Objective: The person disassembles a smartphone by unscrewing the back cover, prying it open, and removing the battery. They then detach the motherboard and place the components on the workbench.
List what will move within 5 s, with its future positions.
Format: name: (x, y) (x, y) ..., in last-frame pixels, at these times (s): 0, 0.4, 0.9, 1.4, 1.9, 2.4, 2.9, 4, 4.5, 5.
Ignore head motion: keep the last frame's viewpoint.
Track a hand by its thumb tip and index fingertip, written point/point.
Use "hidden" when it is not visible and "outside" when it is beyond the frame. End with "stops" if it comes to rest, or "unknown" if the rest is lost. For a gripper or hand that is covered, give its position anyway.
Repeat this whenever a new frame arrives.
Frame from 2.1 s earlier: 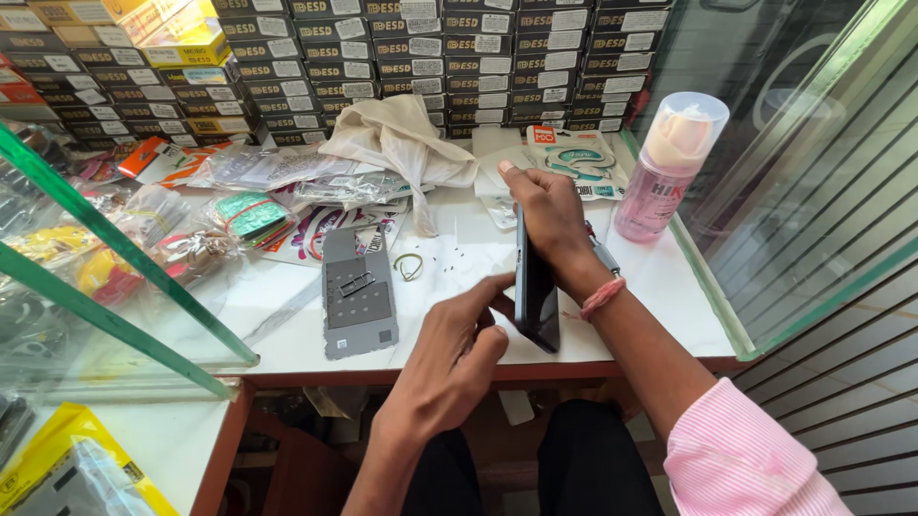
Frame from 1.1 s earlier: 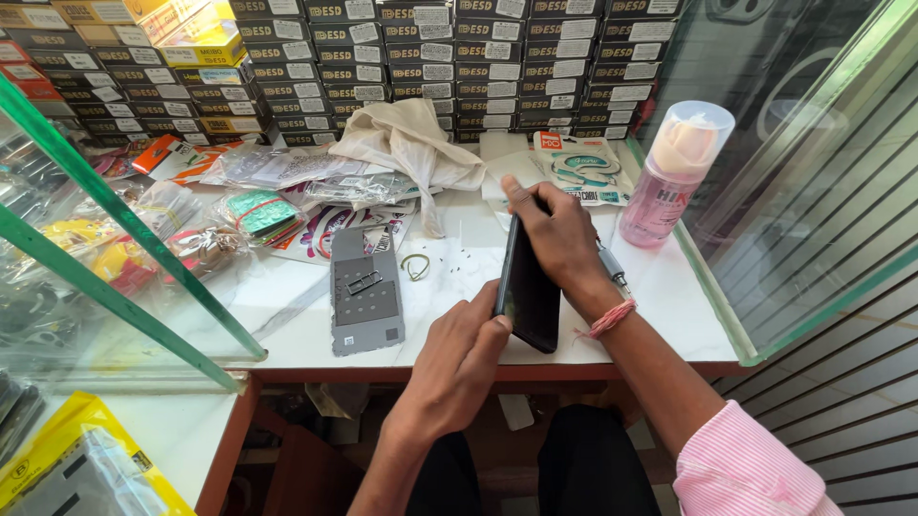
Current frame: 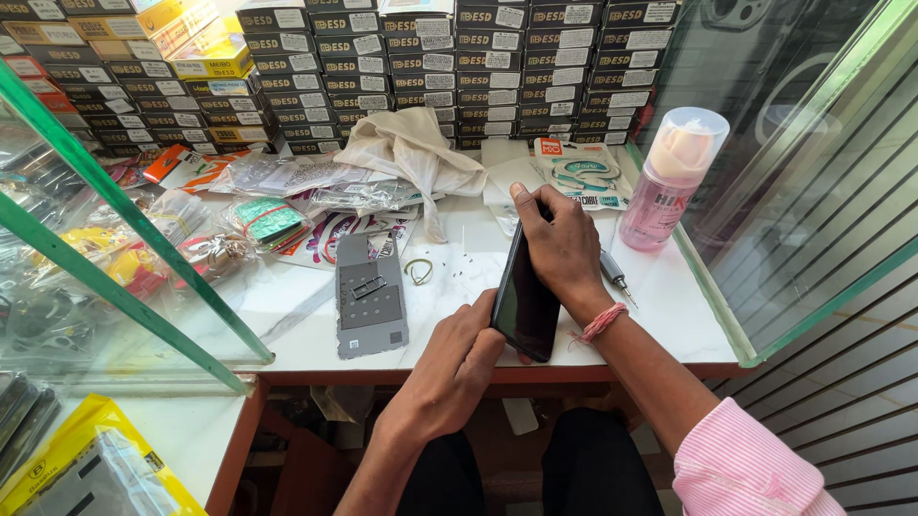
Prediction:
black smartphone: (526, 292) (528, 291) (524, 291) (522, 291) (520, 289) (521, 288) (520, 285) (520, 279) (528, 272) (527, 270)
left hand: (493, 349)/(498, 328) (490, 334)/(508, 320) (490, 325)/(510, 313) (497, 332)/(507, 329) (494, 319)/(509, 337) (488, 312)/(507, 348) (489, 312)/(503, 329) (502, 323)/(508, 314) (525, 345)/(509, 323) (537, 352)/(486, 246)
right hand: (516, 187)/(528, 224) (518, 186)/(529, 224) (521, 184)/(529, 222) (523, 185)/(531, 220) (523, 183)/(530, 218) (525, 184)/(532, 220) (529, 182)/(533, 219) (538, 179)/(540, 219) (552, 173)/(544, 219) (556, 170)/(549, 218)

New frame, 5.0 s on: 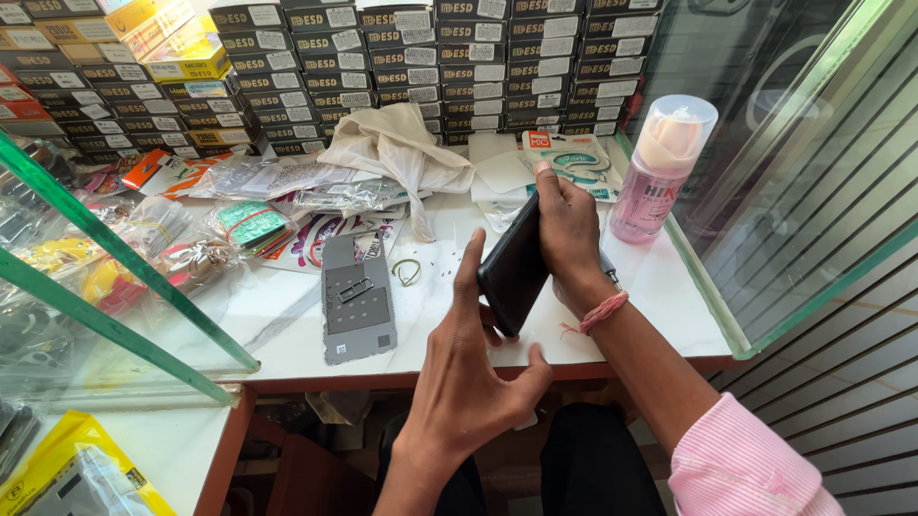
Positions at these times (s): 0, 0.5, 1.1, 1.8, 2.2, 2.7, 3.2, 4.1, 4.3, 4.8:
black smartphone: (516, 265) (505, 265) (504, 261) (515, 278) (523, 276) (533, 274) (535, 274) (536, 276) stops
left hand: (528, 350)/(472, 243) (496, 288)/(450, 224) (468, 273)/(434, 228) (440, 273)/(455, 237) (467, 272)/(467, 233) (496, 268)/(487, 234) (495, 262)/(505, 242) (493, 271)/(506, 256) (499, 271)/(515, 253) (493, 279)/(516, 270)
right hand: (544, 161)/(538, 211) (518, 269)/(513, 187) (508, 284)/(498, 229) (480, 317)/(514, 235) (495, 300)/(520, 238) (512, 279)/(532, 227) (517, 266)/(532, 224) (517, 271)/(532, 225) (518, 269)/(528, 228) (510, 276)/(531, 227)

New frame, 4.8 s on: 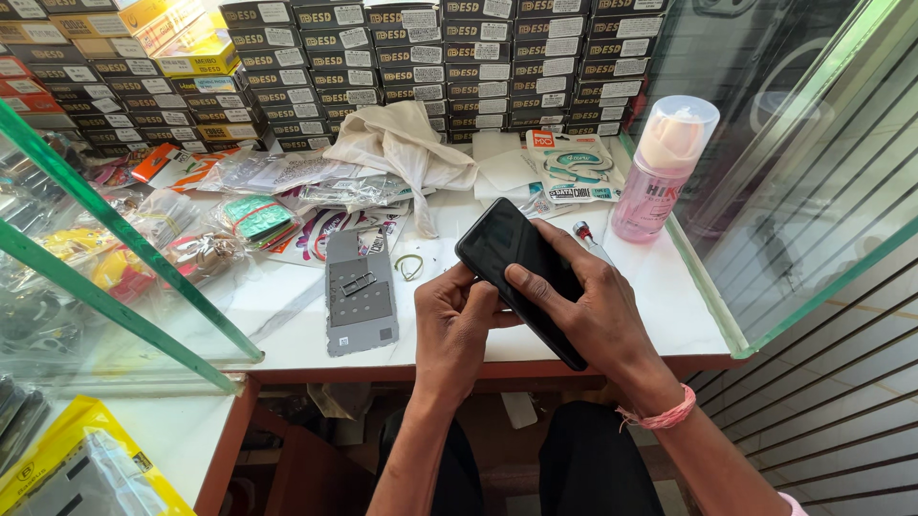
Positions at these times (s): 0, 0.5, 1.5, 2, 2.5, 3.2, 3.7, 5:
black smartphone: (531, 278) (532, 277) (549, 255) (550, 257) (546, 254) (541, 248) (554, 244) (563, 274)
left hand: (494, 276)/(516, 267) (489, 277)/(515, 260) (508, 252)/(506, 239) (530, 252)/(537, 263) (554, 288)/(549, 274) (547, 307)/(549, 296) (564, 296)/(562, 294) (521, 256)/(497, 217)
right hand: (510, 273)/(532, 226) (517, 262)/(532, 219) (558, 224)/(520, 213) (555, 222)/(526, 236) (546, 234)/(531, 223) (527, 236)/(539, 213) (555, 223)/(538, 237) (579, 215)/(508, 252)

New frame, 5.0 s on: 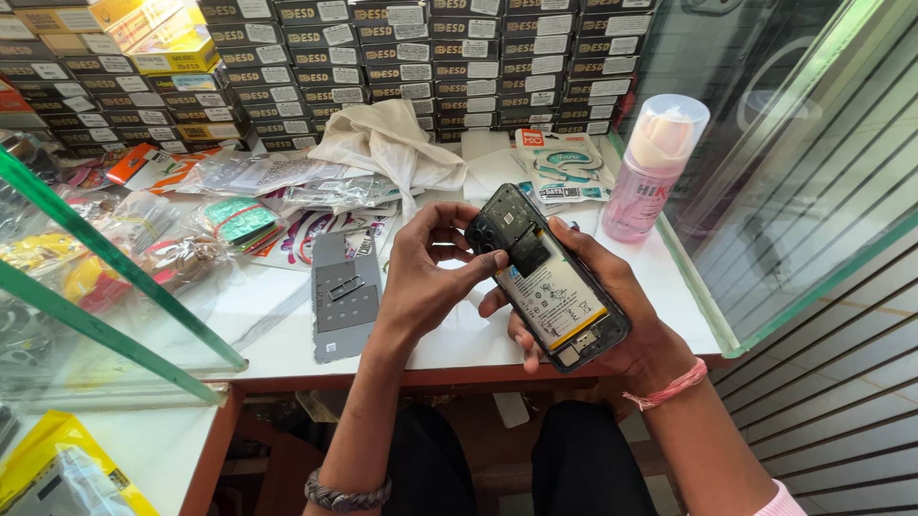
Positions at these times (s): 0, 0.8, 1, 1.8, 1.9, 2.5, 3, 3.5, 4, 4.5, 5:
black smartphone: (548, 278) (551, 277) (550, 278) (547, 278) (546, 282) (549, 287) (558, 278) (552, 274) (551, 278) (556, 264) (557, 262)
dark plastic phone midframe with camera cover: (546, 277) (549, 276) (549, 277) (544, 278) (543, 282) (538, 287) (552, 277) (549, 273) (550, 276) (556, 261) (552, 260)
left hand: (507, 259)/(482, 220) (508, 260)/(481, 216) (504, 263)/(477, 217) (498, 262)/(485, 197) (498, 265)/(479, 206) (492, 268)/(462, 243) (512, 273)/(483, 209) (501, 259)/(480, 198) (508, 255)/(487, 198) (567, 338)/(546, 306) (557, 344)/(552, 296)
right hand: (563, 218)/(492, 256) (570, 220)/(498, 260) (566, 225)/(498, 267) (562, 226)/(502, 270) (559, 229)/(502, 274) (557, 228)/(496, 272) (573, 219)/(503, 262) (578, 217)/(499, 254) (575, 220)/(499, 247) (603, 212)/(529, 224) (599, 218)/(529, 226)

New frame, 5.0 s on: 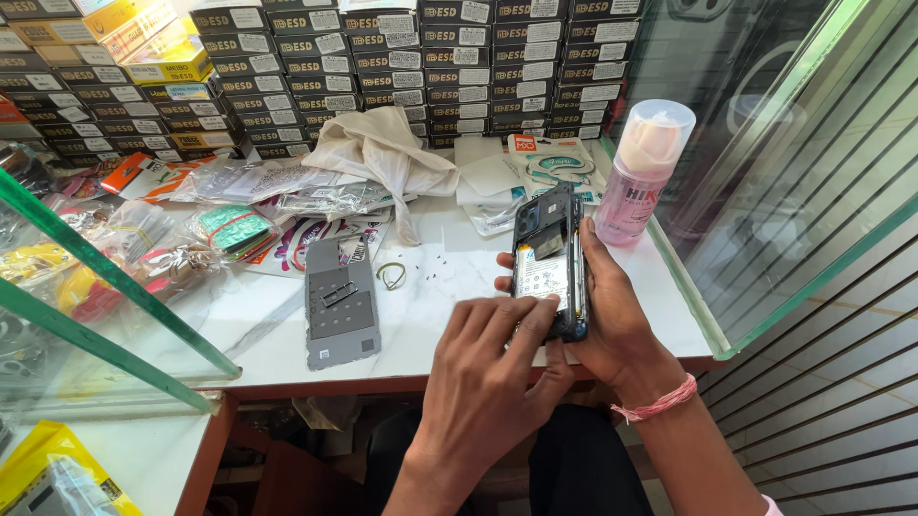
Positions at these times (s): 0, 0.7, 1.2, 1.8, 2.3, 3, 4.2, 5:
dark plastic phone midframe with camera cover: (548, 265) (551, 269) (550, 270) (538, 258) (533, 250) (356, 292) (325, 283) (325, 283)
left hand: (554, 349)/(548, 302) (538, 366)/(542, 314) (524, 344)/(533, 306) (530, 351)/(527, 323) (517, 336)/(524, 302) (358, 371)/(359, 336) (404, 271)/(419, 240) (415, 277)/(410, 239)

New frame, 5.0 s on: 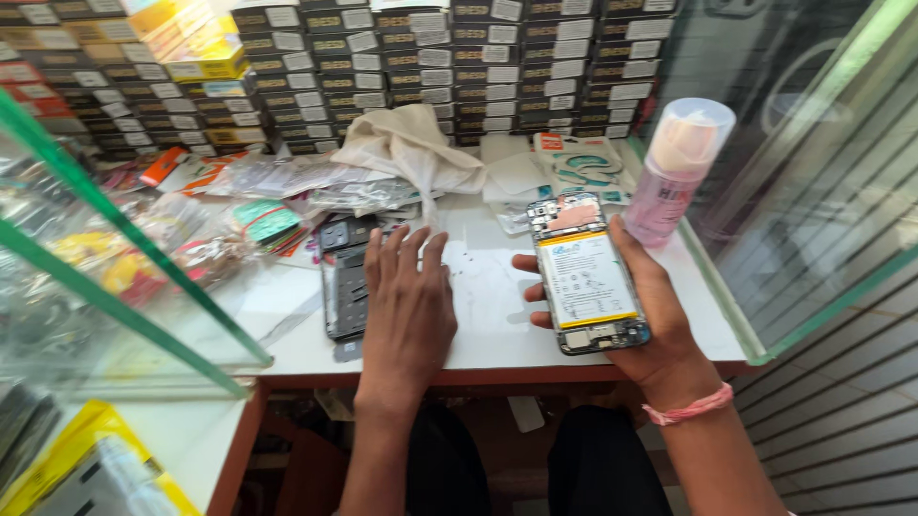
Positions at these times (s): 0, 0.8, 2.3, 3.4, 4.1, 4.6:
left hand: (442, 271)/(438, 234) (458, 271)/(469, 241) (571, 238)/(574, 220) (556, 244)/(574, 215) (542, 241)/(562, 215) (575, 254)/(575, 223)
right hand: (622, 216)/(549, 225) (612, 220)/(539, 232) (618, 228)/(564, 238) (614, 227)/(550, 250) (616, 224)/(553, 242) (618, 226)/(569, 235)

